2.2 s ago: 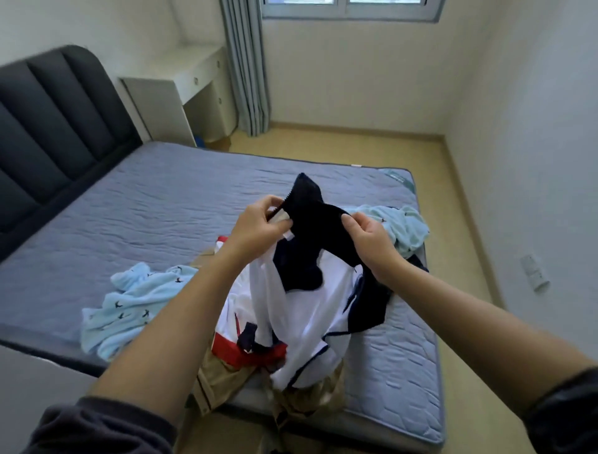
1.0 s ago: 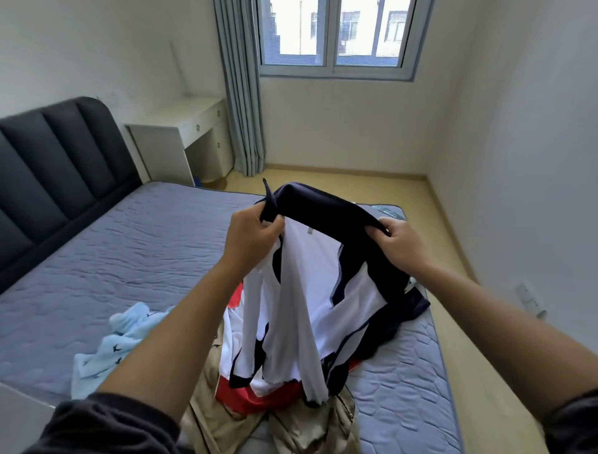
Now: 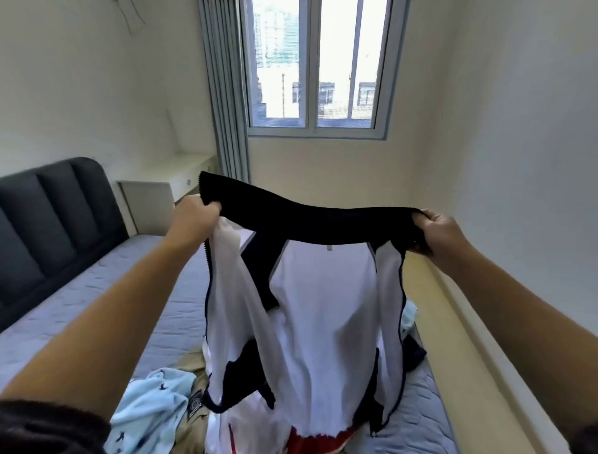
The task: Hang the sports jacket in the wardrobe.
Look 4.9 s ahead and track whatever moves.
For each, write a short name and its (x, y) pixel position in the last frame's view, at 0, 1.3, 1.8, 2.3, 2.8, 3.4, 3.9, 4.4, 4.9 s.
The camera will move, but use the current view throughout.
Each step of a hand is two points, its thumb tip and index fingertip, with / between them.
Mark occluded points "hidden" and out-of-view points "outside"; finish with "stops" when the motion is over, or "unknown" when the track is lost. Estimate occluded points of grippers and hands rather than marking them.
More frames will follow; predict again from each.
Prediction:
navy and white sports jacket: (308, 309) (306, 393) (306, 394) (307, 396) (310, 397) (309, 390) stops
left hand: (213, 203)/(213, 216) (276, 385)/(273, 373) outside outside outside (321, 444)/(323, 443) (321, 433)/(322, 431) (320, 431)/(322, 432) (319, 429)/(321, 427)
right hand: (412, 214)/(404, 217) (337, 377)/(334, 371) outside outside outside (332, 445)/(332, 447) (329, 438)/(334, 441) (330, 436)/(337, 438) (331, 434)/(336, 436)

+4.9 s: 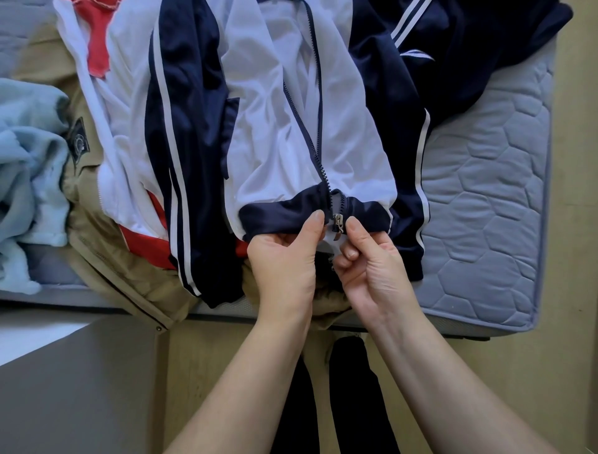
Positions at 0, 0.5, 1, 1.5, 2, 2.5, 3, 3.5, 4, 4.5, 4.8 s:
navy and white sports jacket: (292, 126) (288, 130) (290, 131) (294, 138) (291, 133) (284, 141) (295, 115) (298, 124) (293, 119) (295, 163) (300, 150)
left hand: (318, 212)/(325, 214) (305, 214)/(303, 212) (308, 212)/(312, 214) (320, 231)/(321, 241) (315, 244)/(309, 258) (291, 287)/(267, 309) (345, 233)/(335, 244) (289, 287)/(283, 292) (341, 200)/(323, 208) (274, 275)/(262, 278) (332, 224)/(314, 216)
right hand: (348, 221)/(362, 226) (334, 216)/(354, 229) (332, 218)/(349, 224) (342, 220)/(357, 231) (336, 246)/(329, 266) (337, 208)/(327, 220) (358, 192)/(348, 209) (358, 153)/(346, 170) (355, 169)/(342, 181) (377, 142)/(363, 157) (375, 148)/(363, 167)

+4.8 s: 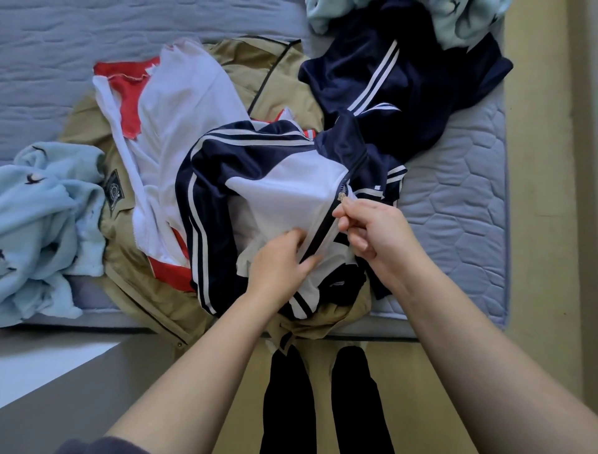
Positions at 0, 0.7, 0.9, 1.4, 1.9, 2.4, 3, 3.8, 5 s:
navy and white sports jacket: (290, 206) (293, 208) (309, 196) (306, 209) (235, 281) (219, 285) hidden hidden hidden
left hand: (319, 251)/(305, 245) (286, 271)/(277, 277) (287, 230)/(293, 220) (326, 88)/(317, 95) (188, 122)/(189, 120) outside unknown
right hand: (343, 199)/(334, 215) (371, 170)/(363, 185) (366, 170)/(357, 190) (340, 220)/(332, 240) (328, 183)/(319, 216) (329, 174)/(329, 171) unknown

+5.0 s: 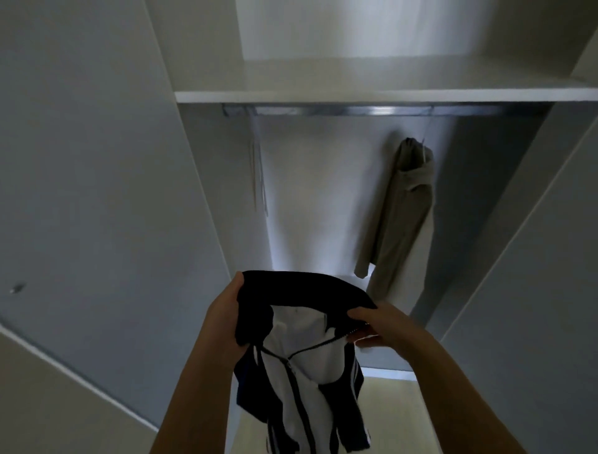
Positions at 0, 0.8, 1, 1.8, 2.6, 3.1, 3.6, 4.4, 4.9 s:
navy and white sports jacket: (301, 356) (252, 248) (252, 247) (255, 247) (263, 331) (289, 346) (287, 331) (257, 312) (267, 313)
white wire hanger: hidden hidden (260, 175) (277, 158) (335, 228) (354, 279) (390, 219) (316, 259) (311, 277)
left hand: (244, 272)/(261, 294) (216, 196)/(229, 201) (210, 198)/(224, 203) (217, 196)/(228, 204) (252, 221)/(263, 237) (278, 233)/(285, 250) (279, 221)/(286, 236) (231, 172)/(234, 189) (225, 177)/(229, 203)
right hand: (347, 311)/(347, 315) (264, 192)/(269, 193) (259, 193)/(259, 197) (285, 173)/(278, 180) (337, 288)/(335, 300) (369, 275)/(363, 295) (424, 216)/(398, 253) (327, 261)/(326, 289) (333, 280)/(332, 307)

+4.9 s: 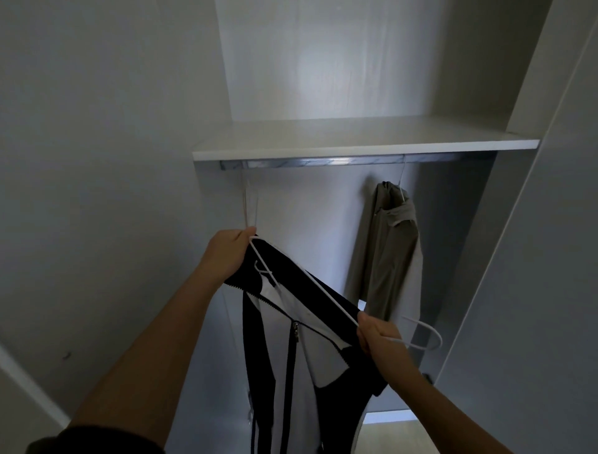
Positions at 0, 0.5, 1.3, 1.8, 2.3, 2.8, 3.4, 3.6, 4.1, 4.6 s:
navy and white sports jacket: (304, 356) (318, 360) (344, 374) (368, 348) (368, 292) (366, 241) (363, 237) (363, 241) (368, 247) (368, 249)
white wire hanger: (341, 314) (361, 341) (363, 280) (370, 261) (370, 233) (363, 188) stops
left hand: (252, 225)/(254, 250) (287, 231)/(276, 255) (293, 271)/(301, 283) (323, 257)/(324, 269) (328, 239)/(324, 251) (336, 201)/(331, 199) (332, 202)/(325, 200) (335, 205)/(328, 202) (333, 208)/(328, 205) (331, 215)/(327, 207)
right hand: (361, 314)/(368, 340) (345, 344)/(346, 363) (352, 287)/(349, 302) (369, 270)/(366, 281) (370, 239)/(367, 249) (363, 188)/(362, 197) (359, 186)/(358, 194) (364, 189)/(365, 186) (359, 238)/(363, 243) (366, 239)/(364, 246)

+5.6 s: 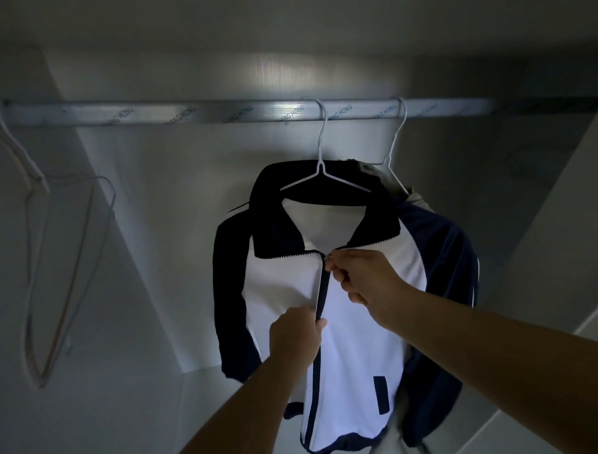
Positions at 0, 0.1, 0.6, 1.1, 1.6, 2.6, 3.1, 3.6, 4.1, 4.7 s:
navy and white sports jacket: (341, 309) (338, 308) (319, 302) (315, 291) (322, 307) (305, 298) (310, 301) (307, 306) (307, 306) hidden
white wire hanger: (321, 170) (321, 170) (321, 170) (310, 163) (314, 169) (311, 159) (311, 159) (311, 159) hidden hidden
left hand: (324, 310)/(310, 317) (323, 316)/(310, 321) (281, 305)/(280, 315) (336, 186)/(324, 192) (336, 194)/(321, 200) (312, 210)/(308, 230) (270, 209)/(262, 226) (308, 244)/(307, 262) unknown
right hand: (336, 263)/(327, 271) (335, 246)/(328, 255) (348, 206)/(341, 223) (367, 270)/(359, 279) (368, 311)/(372, 306) (363, 222)/(356, 223) (374, 226)/(362, 227) (421, 314)/(419, 276) unknown

